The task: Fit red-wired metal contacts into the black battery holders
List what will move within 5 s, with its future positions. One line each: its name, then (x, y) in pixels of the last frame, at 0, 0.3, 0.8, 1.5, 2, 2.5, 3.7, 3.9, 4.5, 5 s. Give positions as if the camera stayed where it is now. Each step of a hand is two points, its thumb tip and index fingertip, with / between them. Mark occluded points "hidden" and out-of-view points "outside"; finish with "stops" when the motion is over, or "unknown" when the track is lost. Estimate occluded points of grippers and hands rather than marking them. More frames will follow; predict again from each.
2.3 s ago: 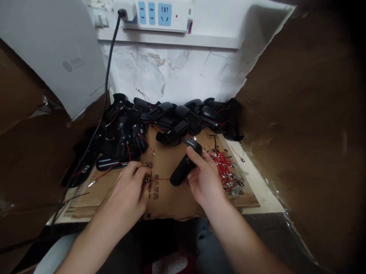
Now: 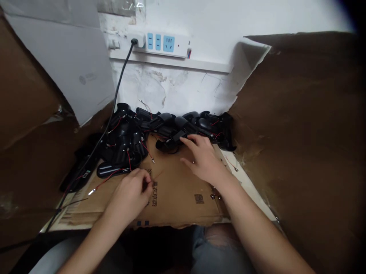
black battery holder: (171, 142) (173, 142) (176, 144) (172, 183) (172, 184) (173, 184) (173, 184) (175, 186) (173, 186) (171, 184)
red-wired metal contact: (152, 183) (149, 174) (151, 159) (155, 175) (149, 172) (166, 181) (173, 185) (174, 186) (164, 184) (167, 181)
left hand: (148, 182)/(148, 186) (148, 175)/(145, 179) (148, 170)/(145, 161) (156, 183)/(158, 185) (155, 177)/(158, 180) (160, 182)/(170, 180) (164, 188)/(174, 186) (165, 189)/(174, 187) (166, 185)/(166, 181) (174, 185)/(163, 178)
right hand: (184, 158)/(180, 140) (174, 138)/(172, 135) (186, 147)/(187, 146) (180, 163)/(161, 172) (177, 166)/(163, 174) (177, 167)/(168, 171) (178, 168)/(171, 171) (178, 170)/(172, 171) (178, 170)/(167, 169) (175, 171)/(166, 171)

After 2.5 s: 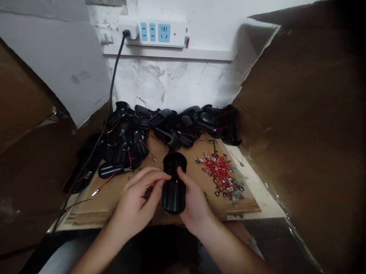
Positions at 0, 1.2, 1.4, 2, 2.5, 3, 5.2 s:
black battery holder: (174, 183) (175, 183) (176, 185) (174, 185) (172, 183) (166, 172) hidden
red-wired metal contact: (167, 180) (174, 183) (175, 185) (165, 183) (168, 180) (157, 162) hidden
left hand: (161, 181)/(171, 178) (165, 187)/(175, 184) (166, 188)/(175, 186) (167, 184)/(167, 180) (175, 184)/(164, 176) (163, 172)/(159, 163) (108, 149)/(115, 150)
right hand: (177, 165)/(169, 169) (179, 166)/(172, 169) (179, 169)/(173, 168) (179, 168)/(168, 167) (176, 170)/(167, 170) (176, 169)/(168, 158) unknown

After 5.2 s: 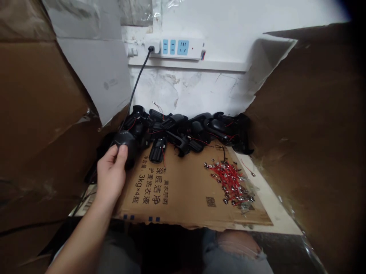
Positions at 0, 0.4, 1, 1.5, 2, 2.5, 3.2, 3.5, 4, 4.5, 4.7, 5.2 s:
black battery holder: (125, 147) (141, 161) (132, 159) (127, 150) (127, 156) (126, 162) stops
black battery holder: (158, 149) (158, 149) (158, 149) (143, 150) (146, 145) (149, 149) stops
black battery holder: hidden hidden (168, 148) (166, 154) (164, 158) (167, 154) (167, 154) (167, 154) (167, 154) (165, 155) (171, 152) (177, 152)
red-wired metal contact: hidden hidden hidden hidden hidden hidden (212, 148) (198, 165) (159, 158) (156, 154) (158, 160) (161, 162)
left hand: (127, 145)/(132, 147) (132, 145)/(140, 149) (136, 157)/(126, 149) (148, 159)/(148, 151) (141, 151)/(139, 141) (142, 161)/(142, 154) (159, 154)/(161, 152) (185, 172)/(185, 165) (165, 159)/(159, 156) (154, 153)/(156, 149) (155, 152)/(160, 153) (169, 162)/(167, 156)

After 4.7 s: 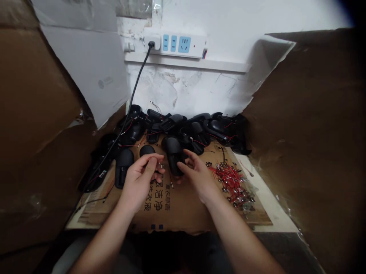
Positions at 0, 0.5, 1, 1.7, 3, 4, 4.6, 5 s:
black battery holder: (174, 156) (182, 156) (189, 159) (181, 160) (184, 172) (184, 174) stops
red-wired metal contact: (161, 164) (163, 167) (167, 165) (171, 168) (175, 175) (172, 179) (175, 175) (170, 173)
left hand: (157, 157)/(162, 157) (172, 167)/(170, 161) (169, 165)/(169, 160) (172, 168)/(171, 167) (167, 176)/(176, 172) (170, 178)/(179, 177) (175, 177)/(178, 176) (178, 177)/(175, 174)
right hand: (176, 161)/(181, 149) (184, 160)/(184, 153) (191, 158)/(188, 156) (173, 172)/(181, 154) (188, 160)/(176, 159) (190, 163)/(177, 158) (189, 168)/(178, 158) (188, 169)/(177, 159)

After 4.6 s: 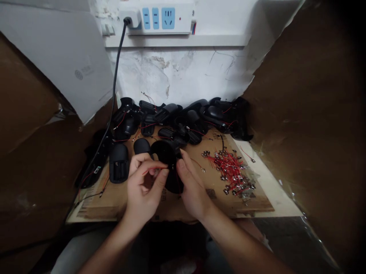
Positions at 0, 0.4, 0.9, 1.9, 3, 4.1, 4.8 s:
black battery holder: (142, 148) (142, 148) (142, 148) (142, 148) (145, 154) (155, 157) (155, 157)
black battery holder: (169, 165) (169, 166) (168, 167) (171, 165) (162, 253) hidden hidden
red-wired metal contact: (199, 165) (199, 165) (199, 165) (199, 165) (199, 165) (168, 159) (150, 159)
left hand: (165, 169)/(168, 169) (168, 169)/(165, 166) (168, 169)/(168, 168) (171, 170)/(170, 168) (155, 165)/(152, 154) (163, 178)/(151, 149) (153, 166)/(154, 155)
right hand: (178, 159)/(167, 150) (176, 161)/(166, 150) (178, 161)/(168, 151) (179, 159)/(168, 148) outside/(156, 220) (165, 157)/(164, 161) (185, 124)/(186, 132)

